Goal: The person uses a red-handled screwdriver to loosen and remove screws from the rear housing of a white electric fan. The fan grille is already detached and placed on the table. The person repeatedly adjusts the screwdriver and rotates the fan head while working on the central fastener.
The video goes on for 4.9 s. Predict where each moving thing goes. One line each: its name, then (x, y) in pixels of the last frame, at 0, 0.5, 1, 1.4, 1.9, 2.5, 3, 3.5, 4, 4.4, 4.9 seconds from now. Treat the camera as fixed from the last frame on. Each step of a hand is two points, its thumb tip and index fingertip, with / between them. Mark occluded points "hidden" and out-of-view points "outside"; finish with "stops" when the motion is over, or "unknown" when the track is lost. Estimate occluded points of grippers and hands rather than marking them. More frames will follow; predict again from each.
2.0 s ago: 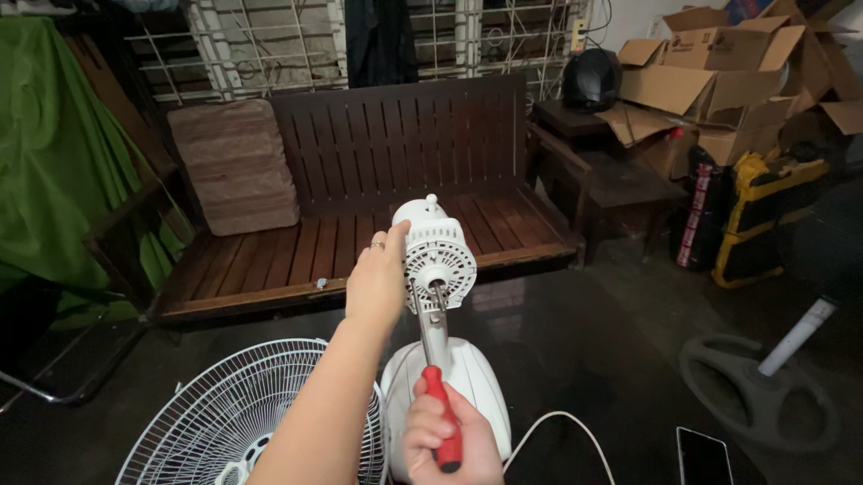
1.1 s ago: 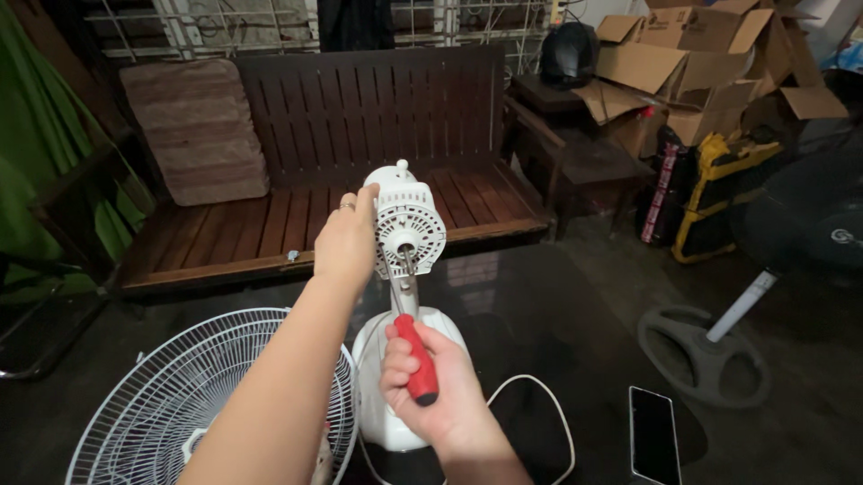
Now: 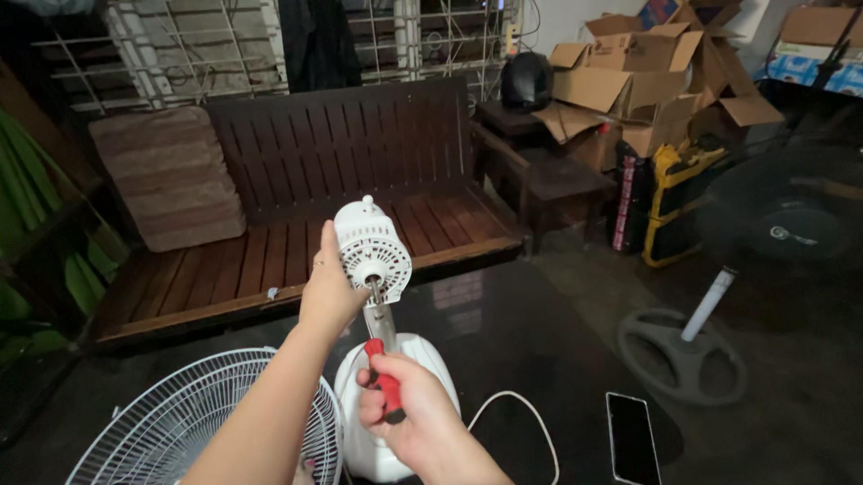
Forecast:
red-handled screwdriver: (379, 360) (365, 353) (374, 355) (375, 351) (371, 354) (373, 347) (369, 345) (373, 347) (372, 343) (369, 349) (377, 354)
left hand: (368, 293)/(324, 222) (358, 287)/(352, 303) (363, 291)/(359, 302) (360, 293)/(364, 297) (362, 299)/(361, 306) (368, 293)/(361, 310) (355, 294)/(362, 300) (365, 304)/(364, 307) (359, 305)/(363, 312) (362, 305)/(363, 312) (367, 311)/(367, 318)
right hand: (379, 357)/(373, 358) (374, 349)/(368, 347) (372, 355)/(372, 345) (389, 349)/(359, 355) (360, 349)/(364, 363) (358, 346)/(363, 349) (376, 341)/(351, 340) (383, 334)/(371, 352) (370, 329)/(357, 335) (393, 341)/(360, 355) (369, 348)/(366, 356)

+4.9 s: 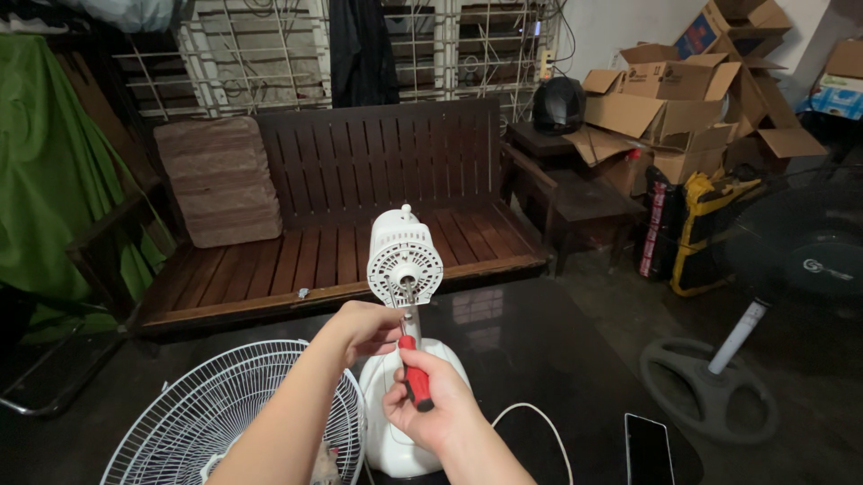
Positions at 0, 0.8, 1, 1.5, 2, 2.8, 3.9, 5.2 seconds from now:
red-handled screwdriver: (410, 356) (409, 353) (407, 353) (403, 356) (411, 351) (412, 352) (409, 357) outside
left hand: (403, 317)/(402, 323) (402, 312)/(399, 318) (403, 312)/(398, 321) (396, 314)/(398, 319) (405, 312)/(403, 318) (407, 315)/(405, 321) (406, 318)/(406, 323) (310, 457)/(314, 464)
right hand: (404, 349)/(401, 356) (404, 346)/(405, 344) (398, 349)/(404, 342) (418, 357)/(388, 352) (402, 338)/(405, 345) (407, 341)/(407, 346) (407, 349)/(404, 349) outside

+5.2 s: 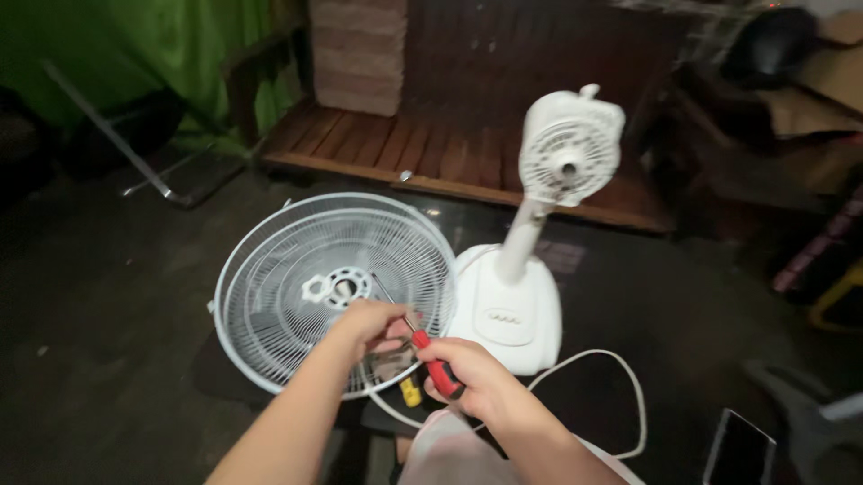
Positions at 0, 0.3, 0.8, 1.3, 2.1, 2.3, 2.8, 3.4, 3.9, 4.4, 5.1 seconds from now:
red-handled screwdriver: (425, 349) (395, 375) (387, 386) (385, 383) (464, 303) (536, 267) (596, 251) (592, 253) (599, 246) (596, 246) (622, 220)
white electric fan: (569, 151) (569, 151) (569, 151) (569, 151) (569, 151) (569, 151) (579, 133) (578, 139) stops
left hand: (407, 309)/(408, 317) (372, 334)/(375, 335) (342, 342)/(326, 334) (321, 335)/(328, 335) (409, 231)/(417, 237) (507, 172)/(504, 178) (570, 118)/(594, 74) (546, 116)/(591, 83) (549, 128)/(589, 80) (549, 120)/(583, 85) (568, 137)/(612, 73)
right hand: (425, 352)/(426, 350) (391, 385)/(397, 380) (385, 396)/(390, 382) (385, 390)/(388, 378) (466, 302)/(465, 310) (541, 264)/(524, 277) (601, 246)/(576, 259) (606, 251)/(583, 243) (611, 252)/(588, 239) (612, 251)/(592, 242) (620, 261)/(629, 238)

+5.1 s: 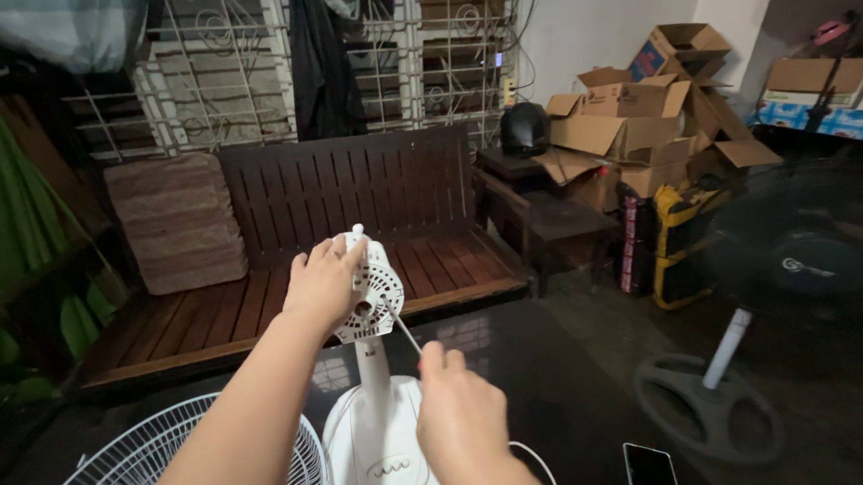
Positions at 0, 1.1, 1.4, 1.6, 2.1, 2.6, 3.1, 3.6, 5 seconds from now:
red-handled screwdriver: (421, 354) (427, 357) (429, 369) (431, 367) (434, 359) (429, 368) (427, 365) (426, 370) (425, 377)
left hand: (358, 289)/(367, 229) (412, 320)/(403, 341) (409, 327)/(409, 345) (409, 328)/(413, 342) (417, 328)/(411, 345) (411, 331)/(418, 337) (414, 329)/(414, 344) (410, 333)/(415, 343) (409, 339)/(414, 343)
right hand: (436, 393)/(433, 369) (423, 370)/(431, 353) (425, 400)/(424, 360) (462, 364)/(452, 371) (434, 391)/(451, 368) (460, 374)/(429, 384) (413, 398)/(450, 358) (428, 385)/(436, 385) (439, 379)/(416, 392)

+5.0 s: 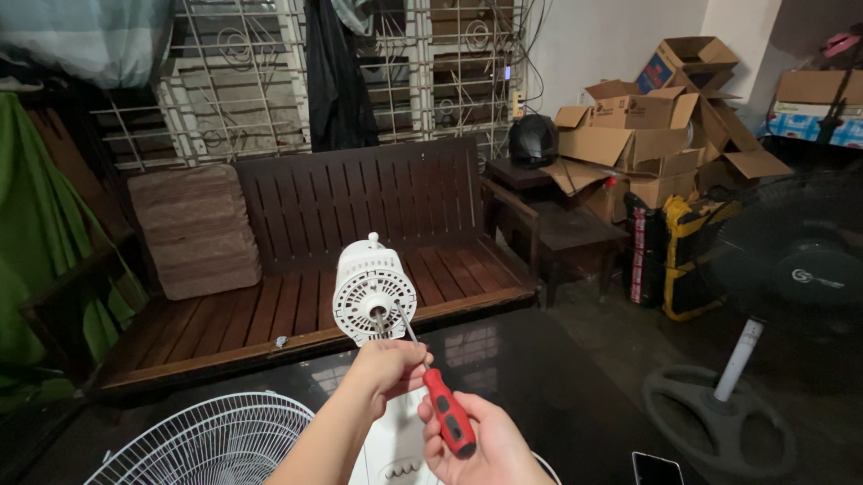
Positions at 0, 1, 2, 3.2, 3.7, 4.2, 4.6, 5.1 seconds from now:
red-handled screwdriver: (437, 387) (439, 401) outside (371, 434) (407, 426) (410, 422) stops
white electric fan: (374, 291) (374, 291) (374, 291) (374, 291) (387, 293) (393, 294) stops
left hand: (422, 349)/(426, 354) (421, 349)/(422, 360) outside (315, 331)/(322, 337) (368, 299)/(373, 250) (361, 295)/(376, 247) (365, 297)/(379, 248) (364, 306)/(376, 253)
right hand: (451, 389)/(429, 402) (437, 426)/(442, 409) outside (388, 441)/(370, 470) (417, 421)/(400, 424) (421, 420)/(403, 429) (427, 415)/(411, 424) (426, 424)/(402, 422)

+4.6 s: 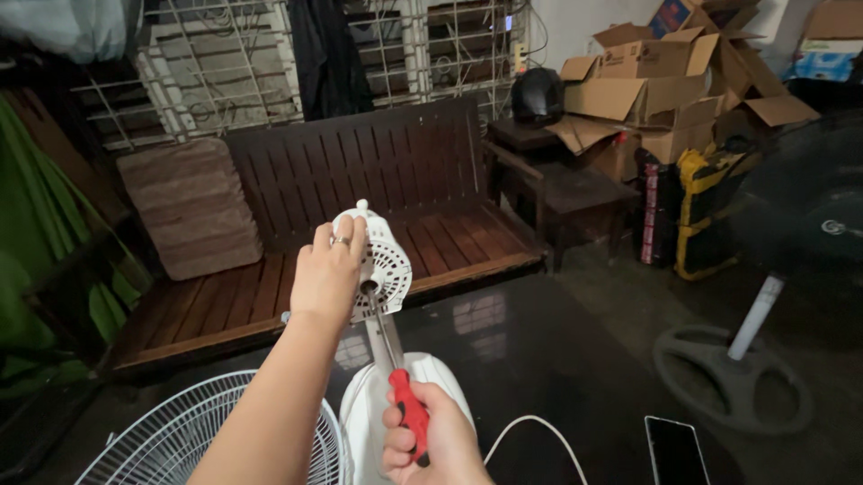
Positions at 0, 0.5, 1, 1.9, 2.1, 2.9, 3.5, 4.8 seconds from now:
left hand: (345, 267)/(356, 214) (345, 276)/(355, 219) (348, 263)/(356, 218) (345, 271)/(353, 220) (346, 269)/(357, 221) (348, 267)/(358, 221) (358, 268)/(354, 222) (403, 341)/(388, 351)
right hand: (414, 386)/(397, 396) (413, 395)/(387, 394) (415, 396)/(390, 402) (419, 396)/(394, 399) (422, 397)/(396, 402) (417, 394)/(393, 398) (409, 386)/(393, 389) (393, 399)/(410, 384)

